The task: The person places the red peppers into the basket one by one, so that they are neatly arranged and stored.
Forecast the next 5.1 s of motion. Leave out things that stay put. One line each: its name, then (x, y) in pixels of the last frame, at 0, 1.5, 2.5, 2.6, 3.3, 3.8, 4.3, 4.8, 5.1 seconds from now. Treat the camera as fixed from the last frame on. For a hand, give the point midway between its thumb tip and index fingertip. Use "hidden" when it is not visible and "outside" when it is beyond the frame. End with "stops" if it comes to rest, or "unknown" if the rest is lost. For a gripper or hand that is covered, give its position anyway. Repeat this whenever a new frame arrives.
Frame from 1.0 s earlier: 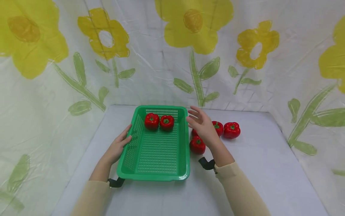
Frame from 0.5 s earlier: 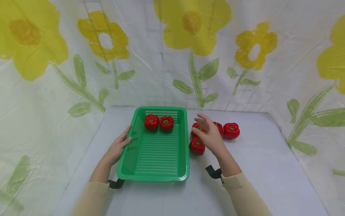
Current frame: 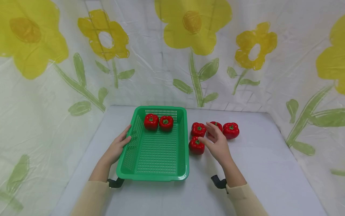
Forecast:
red bell pepper: (197, 146) (197, 145) (199, 142) (199, 141) (197, 133) (193, 129) (187, 126) (180, 123) (174, 121)
right hand: (201, 130) (198, 143) (201, 140) (201, 140) (200, 133) (196, 127) (189, 123) (180, 120) (176, 117)

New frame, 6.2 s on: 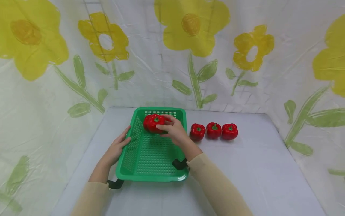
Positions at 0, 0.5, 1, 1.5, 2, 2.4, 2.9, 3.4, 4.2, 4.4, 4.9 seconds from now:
red bell pepper: (156, 124) (151, 128) (148, 132) (147, 135) stops
right hand: (157, 120) (151, 124) (147, 128) (147, 132) (146, 132) (147, 133) (148, 133) (149, 130) (154, 123) (155, 122) (166, 119)

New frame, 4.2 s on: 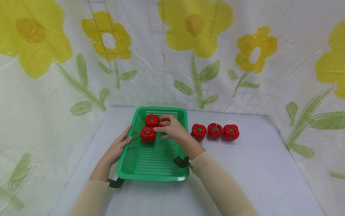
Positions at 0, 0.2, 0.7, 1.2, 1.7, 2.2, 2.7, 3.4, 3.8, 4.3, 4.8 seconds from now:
right hand: (155, 122) (157, 121) (168, 119) (180, 120) (190, 123) (201, 121) (214, 119) (229, 119) (236, 122) (237, 125) (233, 128)

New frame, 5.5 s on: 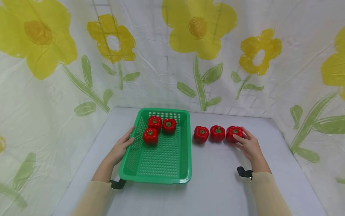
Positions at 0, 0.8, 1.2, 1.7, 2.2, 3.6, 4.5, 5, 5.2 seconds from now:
red bell pepper: (234, 134) (237, 129) (236, 127) (233, 124) (227, 122) (200, 123) (189, 126) (182, 128) (180, 129)
right hand: (236, 130) (240, 125) (239, 122) (237, 119) (230, 117) (201, 118) (189, 121) (182, 124) (180, 125)

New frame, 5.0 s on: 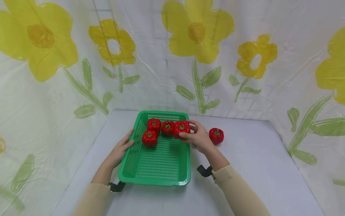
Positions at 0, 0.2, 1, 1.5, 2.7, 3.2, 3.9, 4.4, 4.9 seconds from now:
red bell pepper: (181, 130) (179, 130) (171, 133) (168, 136) (166, 139) stops
right hand: (181, 126) (179, 127) (170, 130) (166, 133) (165, 136) (166, 137) (165, 135) (167, 135) (170, 134)

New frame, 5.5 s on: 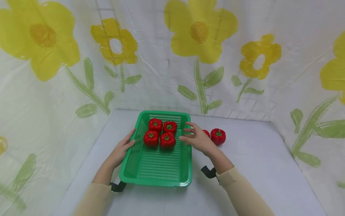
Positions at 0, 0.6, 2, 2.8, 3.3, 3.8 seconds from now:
right hand: (180, 130) (194, 125) (220, 128) (219, 133) (220, 134) (222, 132)

